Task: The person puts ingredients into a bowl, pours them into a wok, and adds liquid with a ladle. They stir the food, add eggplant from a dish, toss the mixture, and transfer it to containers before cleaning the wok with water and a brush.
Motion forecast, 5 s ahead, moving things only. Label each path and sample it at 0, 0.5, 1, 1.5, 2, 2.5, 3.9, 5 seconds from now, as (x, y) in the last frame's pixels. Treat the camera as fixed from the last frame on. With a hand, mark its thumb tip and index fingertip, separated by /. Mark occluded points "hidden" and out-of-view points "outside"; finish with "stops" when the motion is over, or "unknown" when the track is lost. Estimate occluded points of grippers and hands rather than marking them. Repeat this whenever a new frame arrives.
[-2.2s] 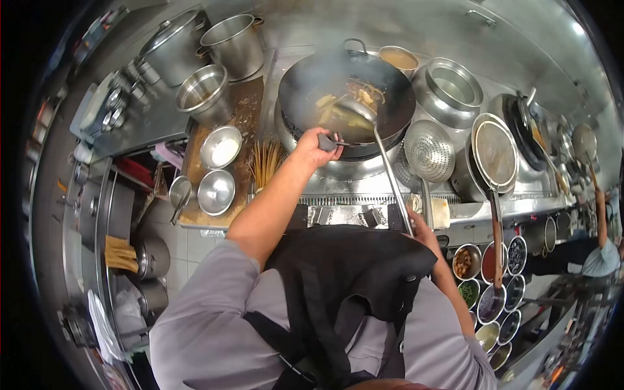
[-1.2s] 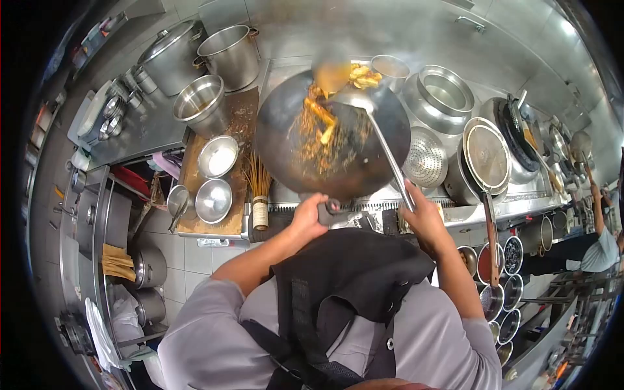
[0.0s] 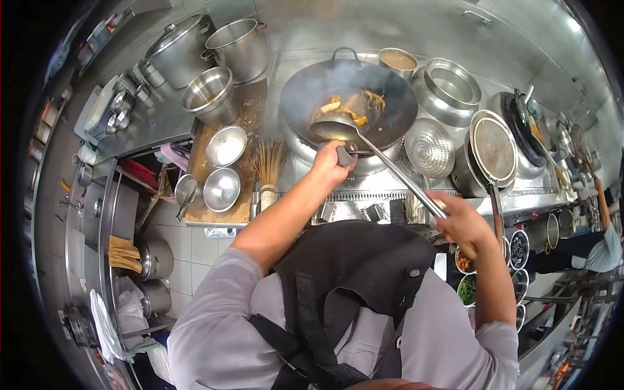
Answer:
black wok: (348, 107) (348, 105) (346, 103) (346, 104) (339, 110) (344, 121) (352, 130) outside
long steel ladle with wooden grip: (388, 164) (394, 161) (393, 154) (385, 143) (430, 128) (363, 161) (363, 188) outside
dark gray cloth: (344, 156) (340, 157) (336, 157) (339, 164) (328, 171) (318, 187) (316, 200) outside
left hand: (342, 142)/(341, 143) (339, 144)/(337, 145) (335, 142)/(334, 142) (338, 152)/(336, 151) (330, 153)/(327, 150) (321, 172)/(318, 168) (323, 184)/(327, 188) outside
right hand: (433, 220)/(425, 191) (435, 218)/(429, 189) (433, 212)/(429, 184) (415, 192)/(413, 162) (441, 185)/(442, 161) (391, 176)/(379, 175) (376, 223)/(370, 215) outside

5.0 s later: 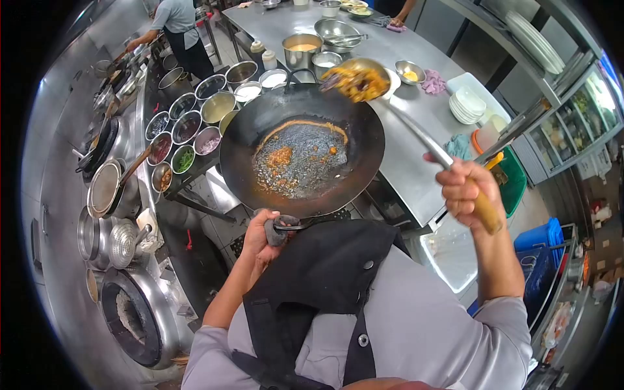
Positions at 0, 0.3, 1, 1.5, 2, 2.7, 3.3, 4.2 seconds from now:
black wok: (301, 150) (320, 140) (305, 143) (294, 145) (277, 126) (271, 144) (258, 143) (224, 143)
long steel ladle with wooden grip: (414, 130) (422, 105) (419, 126) (404, 133) (338, 158) (324, 169) (360, 168) (294, 178)
dark gray cloth: (276, 231) (306, 223) (293, 224) (286, 221) (273, 211) (266, 225) (266, 219) (237, 218)
left hand: (274, 210)/(278, 213) (303, 203)/(304, 204) (290, 204)/(296, 206) (282, 201)/(286, 201) (274, 195)/(273, 192) (267, 210)/(265, 206) (265, 204)/(261, 199) (236, 204)/(228, 198)
right hand: (459, 161)/(431, 155) (427, 135)/(427, 128) (423, 176)/(429, 156) (420, 209)/(420, 182) (375, 221)/(370, 192) (383, 232)/(373, 201) (394, 219)/(387, 192) (329, 226)/(323, 201)

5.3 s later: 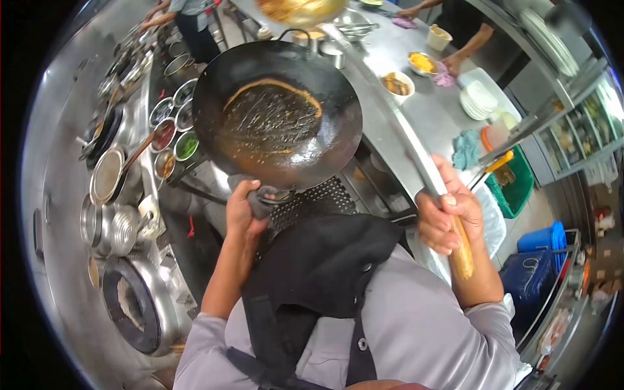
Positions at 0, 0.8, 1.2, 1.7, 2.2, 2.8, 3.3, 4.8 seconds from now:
black wok: (277, 115) (323, 73) (333, 70) (305, 88) (120, 202) (118, 311) (109, 303) (121, 304)
long steel ladle with wooden grip: (390, 107) (442, 109) (443, 109) (450, 112) (170, 185) (87, 268) (83, 261) (80, 248)
dark gray cloth: (256, 199) (317, 142) (332, 133) (297, 161) (147, 285) (139, 313) (154, 327) (220, 381)
left hand: (255, 177)/(257, 179) (307, 122)/(305, 125) (324, 111)/(321, 114) (283, 141)/(283, 145) (135, 267)/(140, 254) (134, 314)/(135, 310) (151, 332)/(154, 329) (117, 289)/(120, 292)
right hand: (451, 200)/(421, 151) (462, 167)/(462, 144) (455, 172)/(458, 149) (454, 164)/(457, 143) (258, 221)/(246, 200) (124, 262)/(118, 253) (83, 254)/(85, 254) (75, 218)/(76, 221)

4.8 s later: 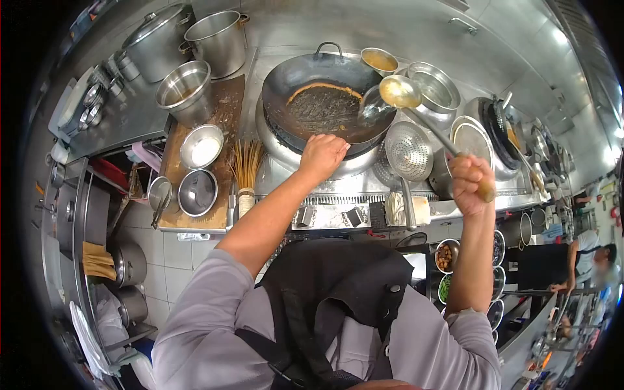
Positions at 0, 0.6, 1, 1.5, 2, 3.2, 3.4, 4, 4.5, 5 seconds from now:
long steel ladle with wooden grip: (431, 129) (427, 187) (456, 113) (457, 107) (402, 127) (371, 138) (370, 137) (384, 136) (376, 124) (428, 156)
bamboo wok brush: (247, 176) (247, 176) (247, 176) (247, 176) (247, 171) (321, 85) (323, 93) (290, 76) (313, 98) (317, 126)
left hand: (348, 146)/(343, 146) (349, 148)/(346, 146) (376, 247)/(377, 241) (388, 245)/(381, 245) (259, 206)/(247, 183) (317, 100)/(323, 95) (316, 108)/(322, 100) (285, 85)/(292, 78) (306, 101)/(305, 92) (309, 112)/(307, 105)
right hand: (473, 155)/(468, 156) (428, 231)/(434, 216) (453, 125)/(454, 124) (481, 115)/(480, 118) (448, 153)/(445, 153) (415, 158)/(409, 152) (415, 158)/(410, 153) (435, 189)/(423, 164) (397, 170)/(395, 152) (423, 229)/(435, 205)

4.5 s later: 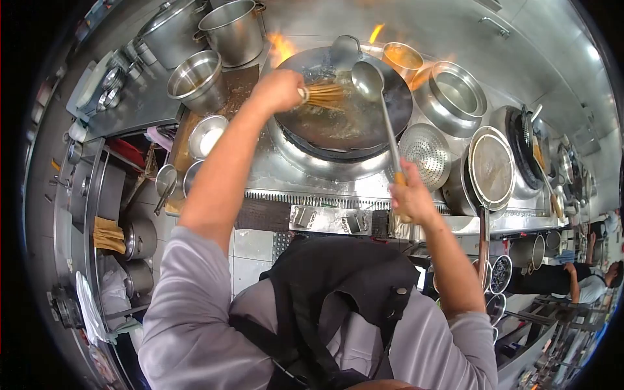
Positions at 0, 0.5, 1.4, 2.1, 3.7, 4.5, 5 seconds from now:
long steel ladle with wooden grip: (388, 127) (442, 168) (422, 192) stops
dark gray cloth: (192, 178) (192, 178) (192, 178) (192, 178) (192, 178) (208, 210) (295, 164)
bamboo wok brush: (318, 96) (320, 126) (364, 98) (352, 98) (317, 79) (358, 92) (348, 78)
left hand: (304, 101)/(304, 91) (303, 115)/(302, 106) (362, 86)/(356, 81) (199, 233)/(191, 222) (228, 273)/(226, 273) (202, 204)/(216, 186) (304, 179)/(295, 148)
right hand: (399, 186)/(400, 163) (420, 251)/(438, 226) (440, 262)/(460, 252) (366, 114)/(358, 108) (326, 94)/(319, 82) (375, 95)/(361, 86) (375, 86)/(365, 77)

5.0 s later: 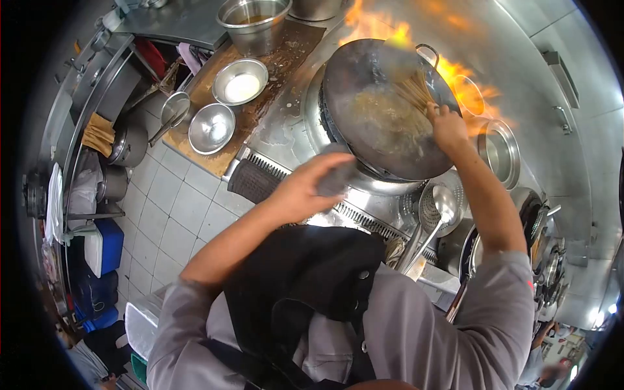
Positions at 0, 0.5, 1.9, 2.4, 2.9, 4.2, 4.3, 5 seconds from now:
dark gray cloth: (334, 173) (372, 169) (191, 226) (193, 216) (279, 179) (350, 149) stops
bamboo wok brush: (418, 96) (443, 130) (412, 98) (370, 81) (429, 103) (420, 136) (440, 115) (388, 121)
left hand: (335, 193)/(344, 156) (355, 181)/(382, 159) (196, 226)/(189, 208) (186, 205)/(189, 194) (267, 154)/(282, 157) (357, 135)/(354, 129) stops
right hand: (443, 122)/(438, 107) (467, 148)/(459, 134) (420, 118)/(423, 118) (376, 102)/(382, 93) (438, 127)/(434, 116) (443, 165)/(436, 143) (446, 142)/(442, 127) (413, 158)/(408, 143)

